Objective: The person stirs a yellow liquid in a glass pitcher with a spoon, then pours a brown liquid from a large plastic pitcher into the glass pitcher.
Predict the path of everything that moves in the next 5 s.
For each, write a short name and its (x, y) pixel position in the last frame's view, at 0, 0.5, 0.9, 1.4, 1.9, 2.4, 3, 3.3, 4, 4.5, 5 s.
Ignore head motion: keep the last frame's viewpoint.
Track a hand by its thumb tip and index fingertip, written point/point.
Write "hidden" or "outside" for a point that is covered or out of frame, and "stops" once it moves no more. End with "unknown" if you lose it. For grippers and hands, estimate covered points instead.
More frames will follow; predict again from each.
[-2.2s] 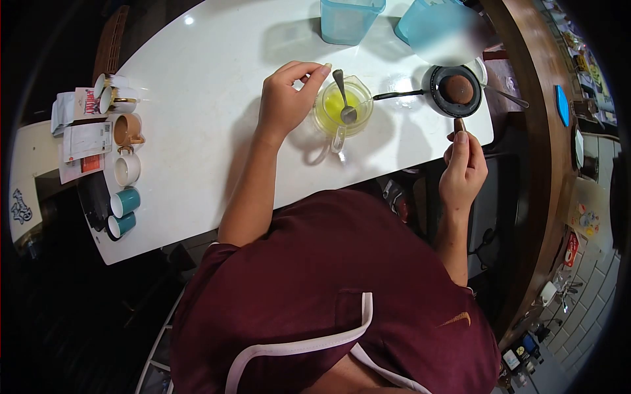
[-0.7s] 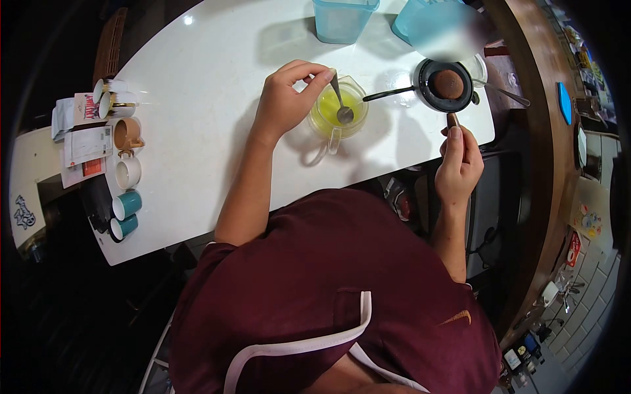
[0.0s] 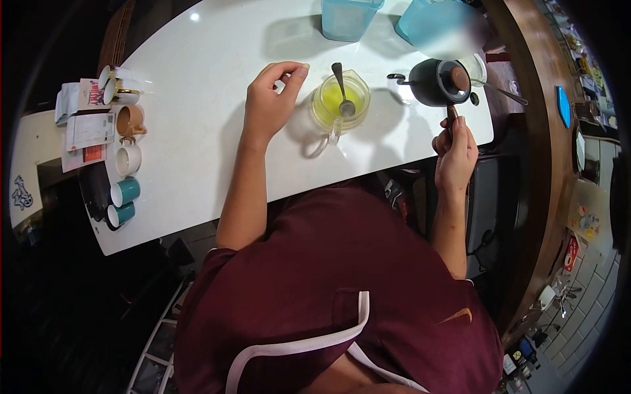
black gooseneck kettle with wooden handle: (439, 83) (425, 80) (422, 74) stops
metal stirring spoon: (343, 93) (343, 93) (343, 93) (341, 90) (341, 96) (337, 86) (338, 85) (325, 100) (326, 95) (339, 85) (346, 93)
left hand: (305, 68)/(302, 67) (294, 100)/(291, 99) (331, 141)/(332, 130) (319, 130)/(325, 131) (310, 121)/(314, 117) stops
right hand: (460, 116)/(443, 120) (441, 103)/(428, 99) (438, 97)/(423, 96) (397, 90)/(409, 73) (343, 78)/(350, 71) (351, 89)/(352, 79) (347, 88)/(348, 80) (339, 95)/(338, 89) (338, 90)/(338, 82) (349, 82)/(349, 74) (355, 83)/(354, 77)

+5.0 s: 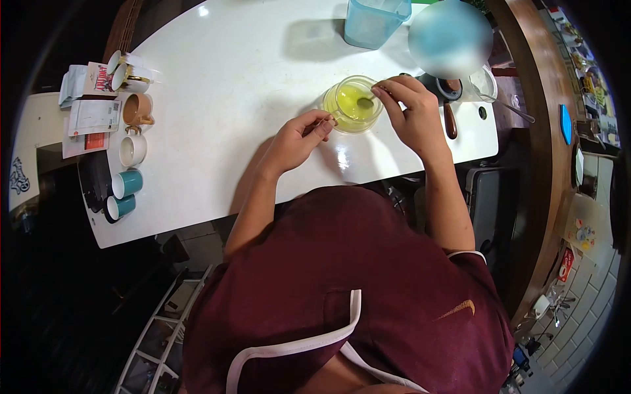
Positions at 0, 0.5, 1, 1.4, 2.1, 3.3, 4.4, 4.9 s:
metal stirring spoon: (370, 99) (361, 110) (361, 91) (365, 109) (364, 105) (354, 109) (359, 105) (364, 96)
right hand: (380, 91)/(379, 85) (371, 98)/(371, 91) (371, 102)/(371, 94) (380, 99)/(382, 96) (376, 101)/(378, 94) (372, 96)/(375, 95) (373, 89)/(376, 88) (372, 94)/(377, 89)

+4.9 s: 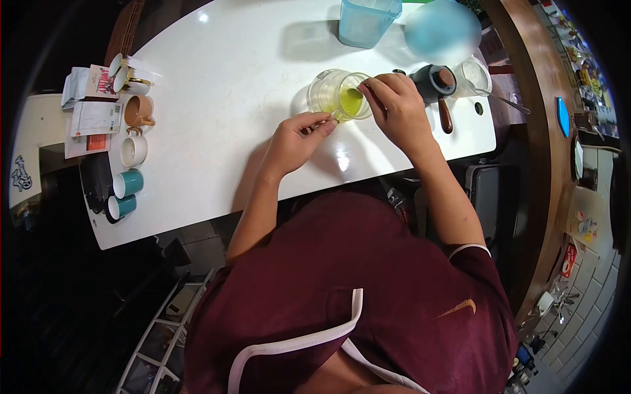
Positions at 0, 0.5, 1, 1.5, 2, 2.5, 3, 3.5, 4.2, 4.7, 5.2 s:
metal stirring spoon: (357, 92) (357, 103) (361, 103) (364, 99) (364, 104) (363, 88) (365, 104) (366, 96) (368, 87) (364, 102) (362, 93)
right hand: (365, 89)/(369, 84) (371, 89)/(374, 87) (367, 93)/(372, 90) (372, 87)/(377, 84) (373, 93)/(377, 91) (370, 93)/(373, 87) (379, 92)/(381, 90) (374, 92)/(377, 87) (379, 87)/(380, 80) (379, 90)/(381, 90) (370, 90)/(372, 82)

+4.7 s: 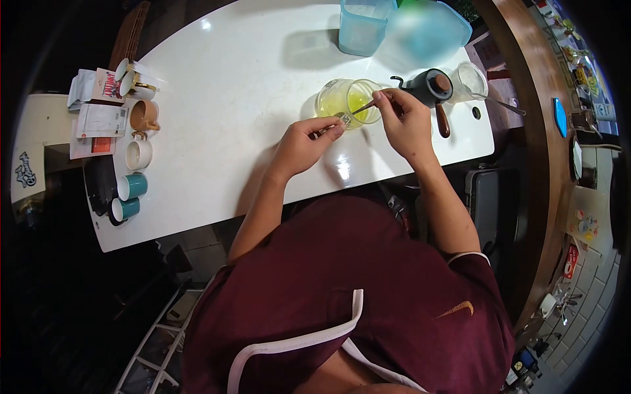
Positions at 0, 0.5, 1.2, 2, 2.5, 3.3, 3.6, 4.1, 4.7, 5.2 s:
small glass pitcher: (349, 102) (347, 103) (345, 105) (343, 107) (391, 97) (543, 181) (542, 185) (536, 161) (534, 164) (530, 175)
metal stirring spoon: (363, 108) (361, 99) (360, 108) (356, 101) (407, 94) (551, 174) (549, 178) (544, 154) (542, 161) (539, 172)
left hand: (338, 130)/(338, 121) (338, 129)/(337, 120) (324, 120)/(327, 128) (323, 118)/(320, 133) (353, 105)/(350, 126) (535, 175)/(524, 186) (534, 181)/(526, 192) (522, 159)/(517, 169) (522, 161)/(511, 175) (521, 174)/(512, 187)
right hand: (377, 97)/(379, 97) (368, 96)/(370, 88) (369, 95)/(376, 82) (368, 88)/(375, 76) (487, 108)/(478, 101) (595, 257)/(593, 269) (602, 254)/(595, 245) unknown

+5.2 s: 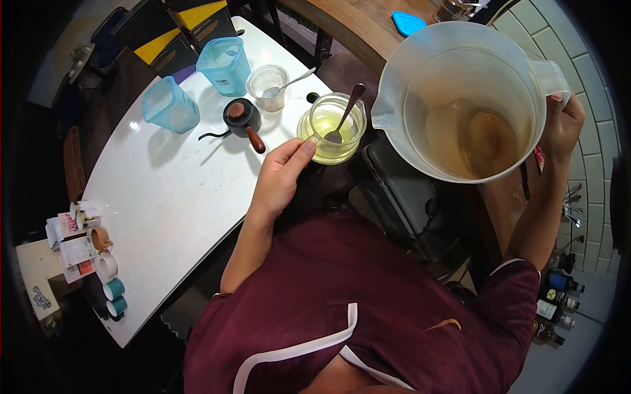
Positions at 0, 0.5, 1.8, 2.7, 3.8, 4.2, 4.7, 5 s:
small glass pitcher: (332, 128) (341, 134) (349, 137) (348, 142) (351, 146) (342, 150) (337, 150) (336, 147)
metal stirring spoon: (345, 114) (355, 121) (362, 124) (361, 129) (363, 134) (355, 137) (350, 136) (349, 134)
large plastic pitcher with flower print: (461, 104) (458, 109) (459, 116) (460, 122) (459, 131) (457, 130) (454, 125) (453, 124)
left hand: (311, 139)/(314, 159) (324, 144)/(331, 154) (336, 143)/(340, 158) (335, 147)/(337, 162) (338, 152)/(342, 164) (328, 155)/(329, 170) (323, 155)/(325, 171) (323, 153)/(326, 168)
right hand: (549, 82)/(536, 72) (534, 85)/(529, 63) (512, 80)/(519, 84) (514, 89)/(520, 89) (513, 95)/(519, 96) (511, 94)/(517, 95) (508, 88)/(515, 90) (507, 86)/(513, 86)

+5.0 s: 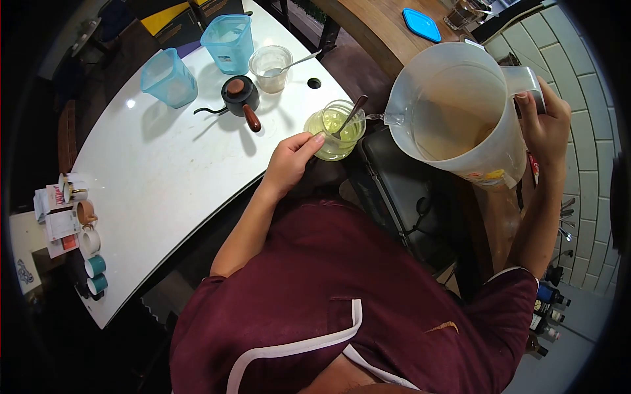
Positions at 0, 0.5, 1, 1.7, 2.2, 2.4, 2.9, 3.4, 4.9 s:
small glass pitcher: (335, 130) (341, 130) (346, 131) (344, 126) (341, 125) (344, 126) (350, 125) (358, 128) (367, 137)
metal stirring spoon: (349, 117) (355, 117) (360, 118) (357, 112) (355, 111) (359, 113) (364, 113) (372, 116) (383, 127)
large plastic pitcher with flower print: (457, 115) (460, 119) (462, 124) (463, 124) (464, 118) (465, 118) (468, 118) (473, 124) (480, 146)
left hand: (321, 134)/(322, 150) (327, 134)/(330, 148) (334, 135)/(341, 147) (330, 131)/(327, 150) (326, 130)/(325, 149) (331, 131)/(328, 150) (335, 130)/(330, 149) (343, 131)/(336, 150) (352, 140)/(349, 156)
right hand: (514, 83)/(519, 86) (519, 86)/(522, 85) (519, 94)/(523, 93) (519, 94)/(523, 93) (520, 89)/(520, 80) (521, 88)/(521, 76) (523, 89)/(522, 76) (529, 98)/(528, 91) (537, 124)/(537, 120)

